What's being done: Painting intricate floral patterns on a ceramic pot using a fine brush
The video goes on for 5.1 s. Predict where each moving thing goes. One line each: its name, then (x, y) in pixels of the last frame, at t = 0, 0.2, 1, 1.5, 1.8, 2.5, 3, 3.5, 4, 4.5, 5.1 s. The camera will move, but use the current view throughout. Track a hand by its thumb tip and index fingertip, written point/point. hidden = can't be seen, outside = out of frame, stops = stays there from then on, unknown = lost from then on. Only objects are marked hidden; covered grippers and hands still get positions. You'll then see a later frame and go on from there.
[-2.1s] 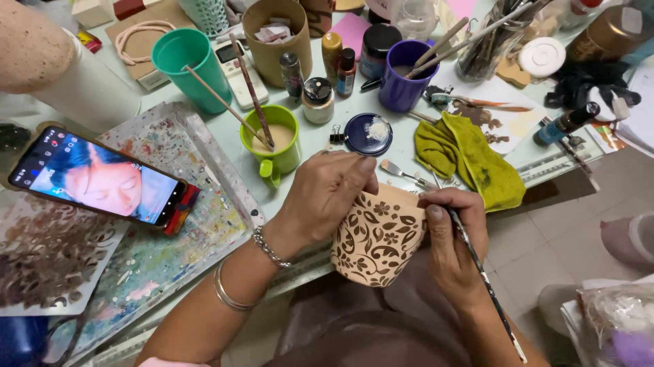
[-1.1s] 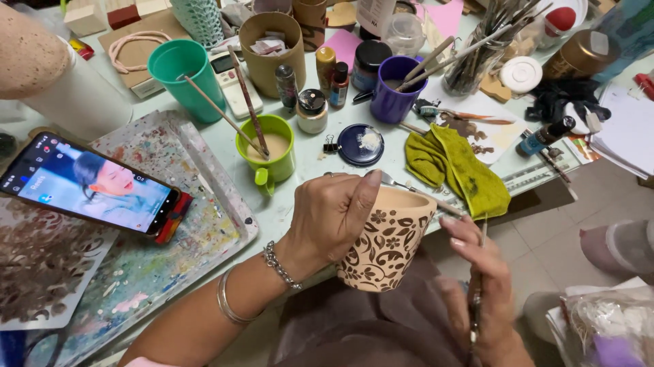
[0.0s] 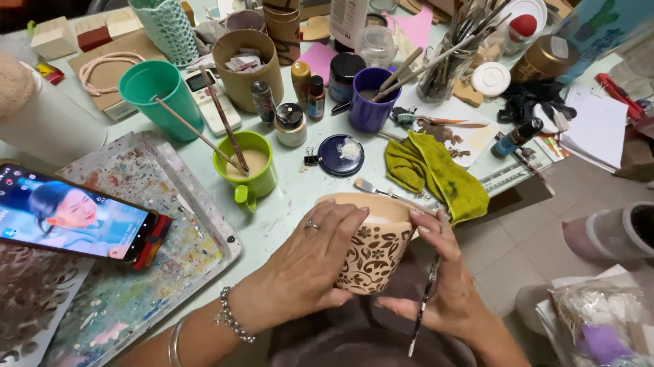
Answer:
beige pot with brown floral pattern: (372, 245) (369, 246) (372, 239) (368, 237) (368, 237) (367, 237) (367, 236) (367, 237) (367, 237) (367, 237) (323, 225)
thin paint-speckled black brush: (428, 291) (420, 287) (509, 251) (495, 262) (494, 285) (466, 287) (466, 288) (468, 284) (467, 284) (474, 283) (480, 219)
left hand: (351, 301)/(367, 212) (359, 311)/(368, 215) (356, 301)/(374, 223) (347, 295)/(373, 221) (348, 294)/(371, 220) (352, 295)/(370, 218) (351, 297)/(370, 217) (349, 296)/(370, 217) (351, 297)/(369, 217) (351, 296)/(370, 218) (316, 285)/(320, 191)
right hand: (380, 304)/(419, 231) (378, 302)/(413, 227) (449, 242)/(451, 238) (424, 249)/(436, 248) (423, 263)/(433, 263) (414, 264)/(424, 265) (415, 265)/(423, 264) (417, 262)/(425, 262) (414, 261)/(424, 261) (420, 262)/(428, 260) (429, 199)/(427, 195)

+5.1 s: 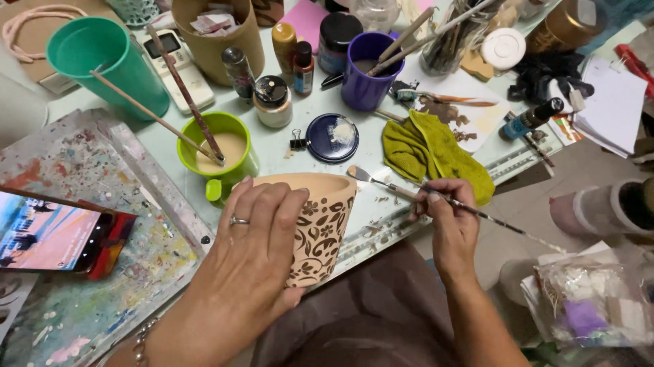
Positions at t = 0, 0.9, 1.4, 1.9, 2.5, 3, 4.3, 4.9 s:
beige pot with brown floral pattern: (312, 230) (306, 230) (318, 233) (322, 235) stops
thin paint-speckled black brush: (490, 219) (428, 204) (468, 250) (409, 282) (408, 283) (410, 283) (416, 276) (414, 277)
left hand: (304, 296)/(308, 194) (303, 294)/(295, 192) (306, 296)/(316, 203) (305, 294)/(320, 206) stops
right hand: (434, 195)/(430, 189) (386, 195)/(384, 196) (439, 241)/(437, 233) (372, 262)/(383, 262) (367, 261)/(379, 260) (372, 261)/(382, 261) (376, 252)/(388, 250) (373, 252)/(382, 250)

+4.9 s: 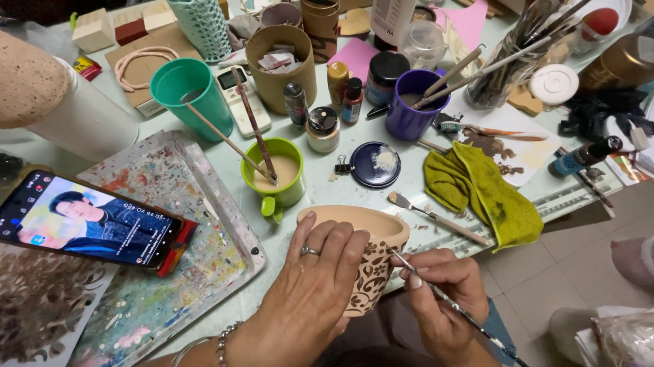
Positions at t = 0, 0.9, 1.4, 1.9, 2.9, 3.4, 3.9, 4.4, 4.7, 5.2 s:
thin paint-speckled black brush: (457, 308) (456, 312) hidden hidden (481, 252) (479, 255) (469, 246) (479, 251) (477, 254) (512, 267)
left hand: (343, 316)/(367, 233) (342, 314)/(366, 233) (337, 288)/(355, 237) (342, 274)/(358, 222) (359, 311)/(364, 217) (359, 313)/(361, 220) (360, 313)/(359, 219) (357, 315)/(359, 219) (357, 316)/(358, 218) (355, 316)/(365, 224)

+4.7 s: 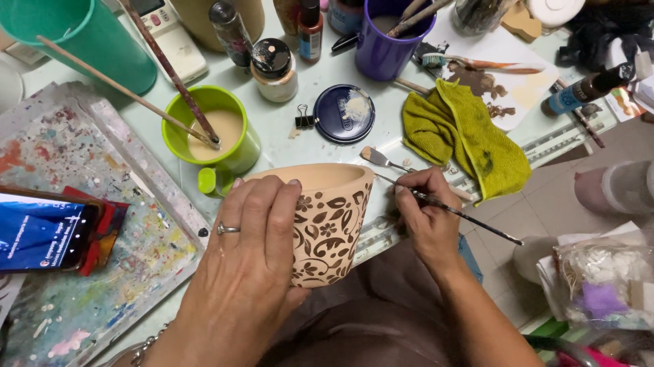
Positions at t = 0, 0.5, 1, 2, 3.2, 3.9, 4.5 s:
beige pot with brown floral pattern: (317, 226) (324, 232) (332, 229) (330, 227) (327, 223) (321, 222) (321, 223)
thin paint-speckled black brush: (448, 208) (485, 221) (495, 302) (466, 302) (423, 327) (433, 322) (421, 319)
left hand: (311, 292)/(296, 183) (308, 292)/(304, 190) (315, 287)/(315, 188) (316, 286)/(313, 182) (311, 284)/(297, 171) (297, 279)/(290, 171) (290, 279)/(287, 171)
right hand: (403, 186)/(402, 186) (428, 188)/(426, 186) (439, 274)/(448, 269) (419, 277)/(429, 272) (385, 299)/(391, 306) (393, 296)/(399, 296) (371, 286)/(378, 287)

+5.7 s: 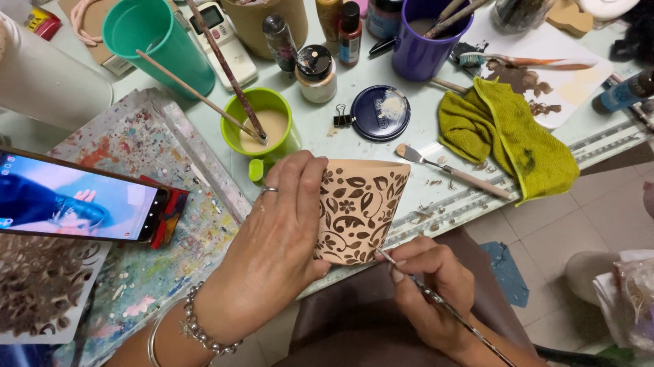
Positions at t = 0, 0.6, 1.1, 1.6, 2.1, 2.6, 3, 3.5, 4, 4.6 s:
beige pot with brown floral pattern: (354, 211) (353, 212) (353, 211) (355, 210) (381, 203) (371, 191) stops
thin paint-speckled black brush: (446, 306) (445, 307) (446, 308) (488, 307) (546, 310) (468, 299) (462, 297) (461, 298) (465, 301) (453, 292)
left hand: (325, 266)/(324, 160) (327, 267)/(325, 159) (324, 265)/(325, 160) (327, 259)/(333, 156) (356, 255)/(339, 154) (361, 248)/(309, 170) stops
right hand: (395, 271)/(405, 272) (397, 273)/(405, 272) (398, 276)/(405, 274) (457, 278)/(469, 279) (459, 266)/(458, 270) (428, 262)/(443, 267) (422, 261)/(431, 260) (419, 258)/(428, 261) (424, 266)/(435, 267) (434, 262)/(444, 266)

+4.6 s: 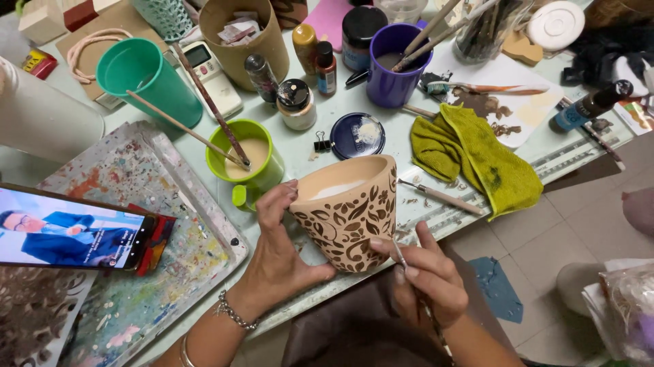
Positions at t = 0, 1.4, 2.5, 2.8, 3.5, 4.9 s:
beige pot with brown floral pattern: (347, 214) (355, 230) (353, 229) (353, 229) (352, 229) (343, 223)
thin paint-speckled black brush: (425, 304) (516, 280) (506, 276) (508, 276) (522, 277) (460, 218)
left hand: (344, 267)/(290, 195) (334, 278)/(300, 187) (326, 274)/(298, 186) (328, 273)/(297, 186) (328, 273)/(298, 186) (324, 268)/(290, 184)
right hand: (407, 276)/(416, 279) (425, 253)/(428, 253) (412, 248)/(414, 248) (412, 246)/(414, 246) (434, 248)/(440, 248) (407, 200)/(408, 201)

